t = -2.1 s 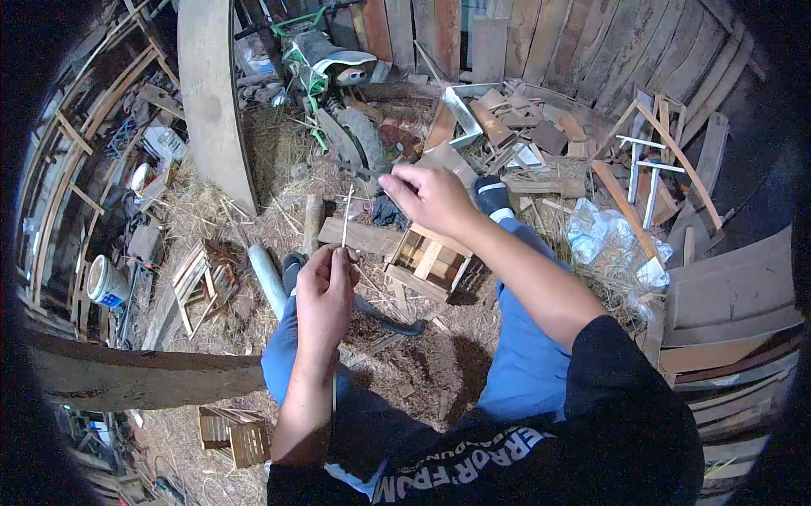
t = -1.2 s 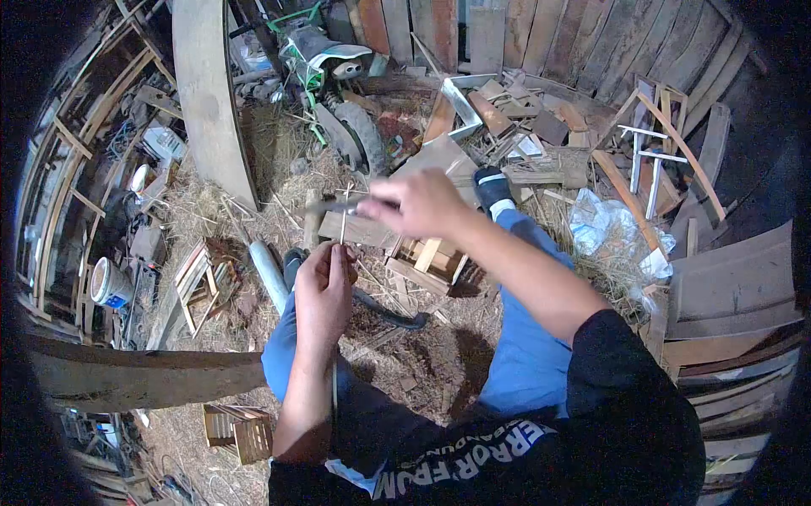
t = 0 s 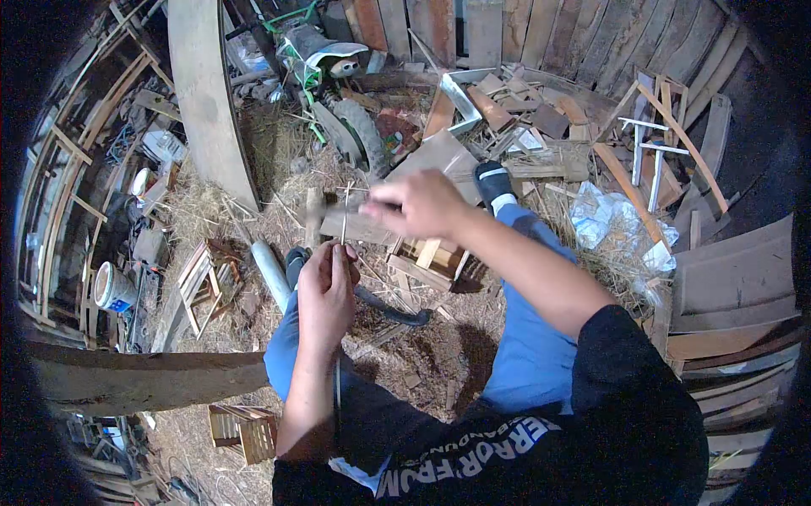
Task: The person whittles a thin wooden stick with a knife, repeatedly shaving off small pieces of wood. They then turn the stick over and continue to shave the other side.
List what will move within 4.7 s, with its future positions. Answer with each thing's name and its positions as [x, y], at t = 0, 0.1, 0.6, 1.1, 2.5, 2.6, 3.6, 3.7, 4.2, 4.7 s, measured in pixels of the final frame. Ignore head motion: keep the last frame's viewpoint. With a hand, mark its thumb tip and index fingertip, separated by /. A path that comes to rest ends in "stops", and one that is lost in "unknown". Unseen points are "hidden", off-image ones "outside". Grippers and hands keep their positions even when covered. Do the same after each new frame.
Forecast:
thin wooden stick: [343, 235] [345, 235] [341, 234] [343, 236] [346, 236] [346, 235] [350, 234] stops
knife with dark handle: [352, 207] [348, 191] [350, 198] [342, 221] [342, 222] [353, 188] [372, 138] [373, 141] [374, 145] [379, 137]
left hand: [340, 245]/[352, 257] [342, 247]/[355, 259] [340, 245]/[353, 251] [340, 243]/[352, 248] [342, 244]/[349, 246] [344, 247]/[350, 250] [345, 243]/[363, 250] stops
right hand: [365, 209]/[387, 206] [368, 199]/[391, 198] [369, 205]/[388, 203] [360, 225]/[389, 218] [364, 220]/[382, 213] [370, 196]/[389, 194] [366, 173]/[367, 181] [363, 176]/[364, 181] [367, 180]/[364, 190] [372, 167]/[371, 185]

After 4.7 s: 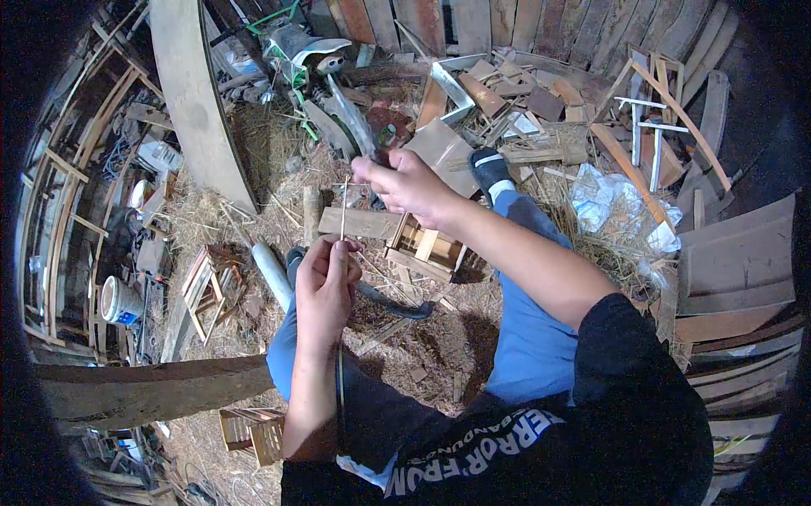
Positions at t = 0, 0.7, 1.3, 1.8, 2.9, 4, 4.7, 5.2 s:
thin wooden stick: [342, 231] [344, 229] [354, 227] [279, 230] [343, 211] [345, 191] [343, 190] [353, 198]
knife with dark handle: [360, 133] [353, 154] [405, 95] [352, 161] [394, 150] [440, 87] [434, 89] [382, 142]
left hand: [339, 240]/[355, 248] [339, 235]/[356, 243] [350, 246]/[361, 248] [252, 231]/[253, 225] [307, 247]/[309, 240] [303, 240]/[302, 236] [310, 242]/[306, 239] [331, 242]/[331, 240]
right hand: [355, 163]/[356, 182] [343, 193]/[349, 196] [394, 126]/[390, 137] [351, 193]/[356, 203] [391, 174]/[388, 171] [415, 119]/[407, 122] [406, 119]/[399, 124] [375, 155]/[373, 160]

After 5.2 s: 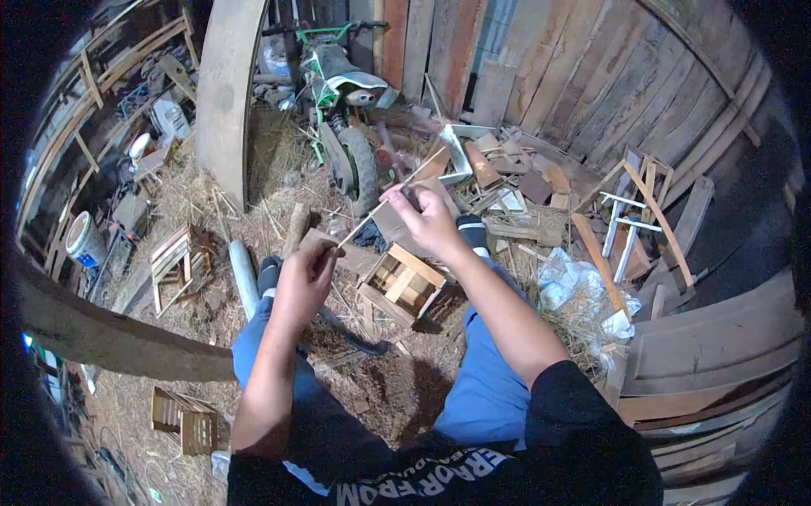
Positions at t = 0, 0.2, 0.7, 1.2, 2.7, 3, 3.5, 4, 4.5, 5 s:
thin wooden stick: [362, 224] [351, 224] [363, 211] [367, 215] [359, 236] [357, 224] [352, 206] [348, 102] [365, 109] [343, 120]
knife with dark handle: [400, 185] [366, 205] [348, 231] [348, 240] [409, 180] [388, 191] [370, 188] [348, 149] [356, 144] [341, 151]
left hand: [333, 255]/[332, 254] [334, 249]/[334, 251] [348, 254]/[350, 259] [347, 266]/[350, 271] [344, 272]/[347, 282] [344, 266]/[349, 273] [342, 251]/[349, 258] [326, 170]/[335, 171] [348, 159]/[357, 163] [330, 159]/[337, 170]
right hand: [392, 194]/[386, 198] [374, 219]/[376, 218] [364, 238]/[389, 241] [365, 246]/[392, 245] [405, 184]/[421, 198] [389, 200]/[403, 210] [391, 210]/[393, 197] [364, 155]/[377, 151] [367, 143]/[389, 143] [356, 150]/[377, 150]

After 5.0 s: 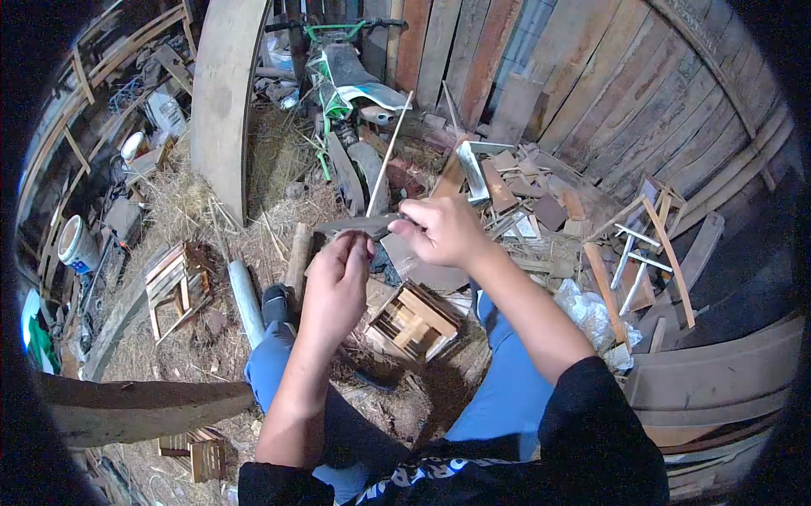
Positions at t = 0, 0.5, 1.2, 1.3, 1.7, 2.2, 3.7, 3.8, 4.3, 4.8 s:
thin wooden stick: [376, 190] [383, 201] [385, 183] [384, 186] [372, 179] [390, 181] [373, 201] [380, 190] [400, 197] [389, 197]
knife with dark handle: [371, 224] [402, 188] [396, 194] [403, 173] [378, 202] [386, 197] [383, 182] [372, 207] [408, 177] [399, 177]
left hand: [362, 245]/[370, 257] [367, 256]/[369, 264] [366, 242]/[366, 242] [369, 244]/[369, 242] [358, 227]/[360, 231] [370, 235]/[373, 250] [360, 249]/[367, 265] [361, 245]/[369, 260] [380, 244]/[388, 261] [374, 235]/[383, 252]
right hand: [391, 227]/[416, 223] [411, 205]/[437, 207] [399, 199]/[426, 206] [410, 185]/[431, 197] [392, 203]/[419, 204] [398, 203]/[424, 201] [398, 190]/[425, 196] [388, 214]/[415, 213] [420, 188]/[435, 196] [412, 188]/[436, 194]

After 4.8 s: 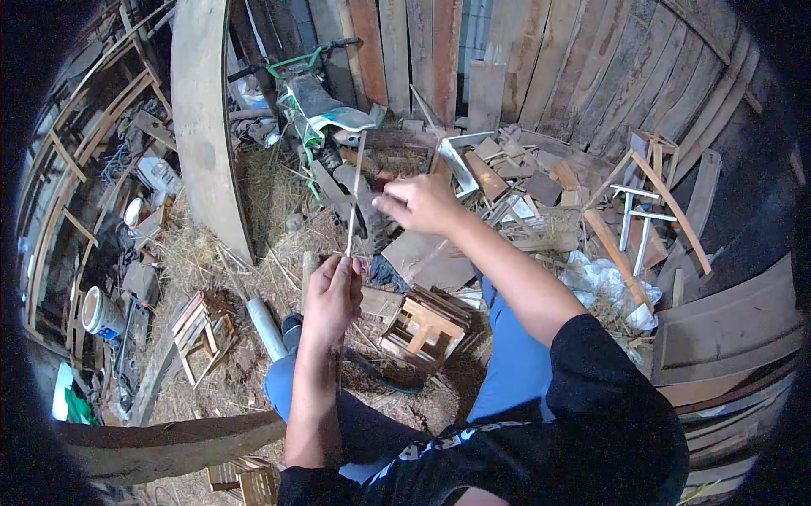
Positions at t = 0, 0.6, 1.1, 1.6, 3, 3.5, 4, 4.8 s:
thin wooden stick: [352, 221] [360, 231] [355, 221] [345, 225] [359, 225] [355, 250] [355, 242] [343, 230]
knife with dark handle: [362, 199] [367, 212] [350, 228] [350, 207] [349, 238] [352, 233] [373, 180] [339, 243]
left hand: [347, 257]/[358, 270] [354, 267]/[363, 283] [350, 260]/[361, 274] [346, 263]/[356, 273] [350, 271]/[355, 285] [350, 274]/[353, 285] [347, 275]/[352, 289] [342, 267]/[348, 273]
right hand: [376, 206]/[401, 205] [377, 217]/[400, 215] [365, 237]/[391, 232] [366, 217]/[393, 214] [366, 241]/[385, 234] [367, 229]/[391, 228] [385, 189]/[397, 201] [357, 246]/[386, 240]

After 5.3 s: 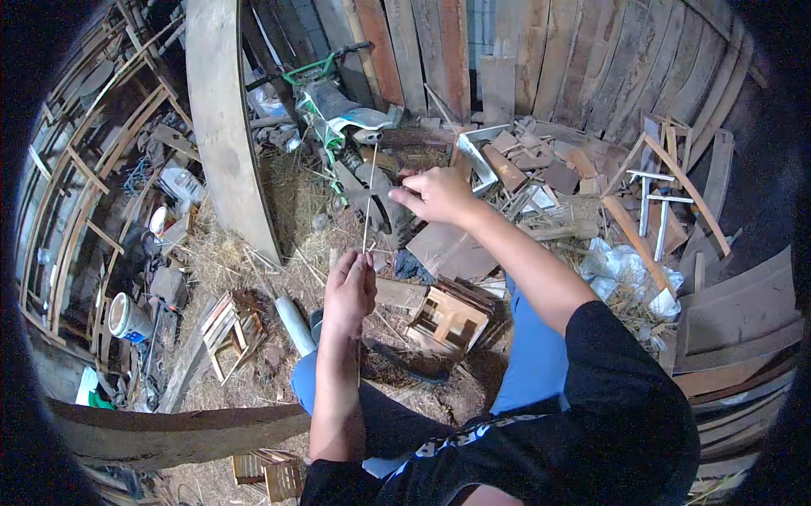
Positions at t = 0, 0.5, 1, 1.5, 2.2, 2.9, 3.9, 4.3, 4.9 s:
knife with dark handle: [378, 191] [372, 194] [382, 185] [383, 187] [375, 193] [363, 231] [385, 179] [365, 230] [369, 221]
right hand: [390, 198]/[413, 198] [384, 202]/[403, 205] [392, 190]/[415, 195] [398, 195]/[414, 197] [387, 203]/[412, 204] [381, 230]/[409, 227] [394, 193]/[421, 196] [384, 233]/[408, 227] [388, 216]/[411, 214]

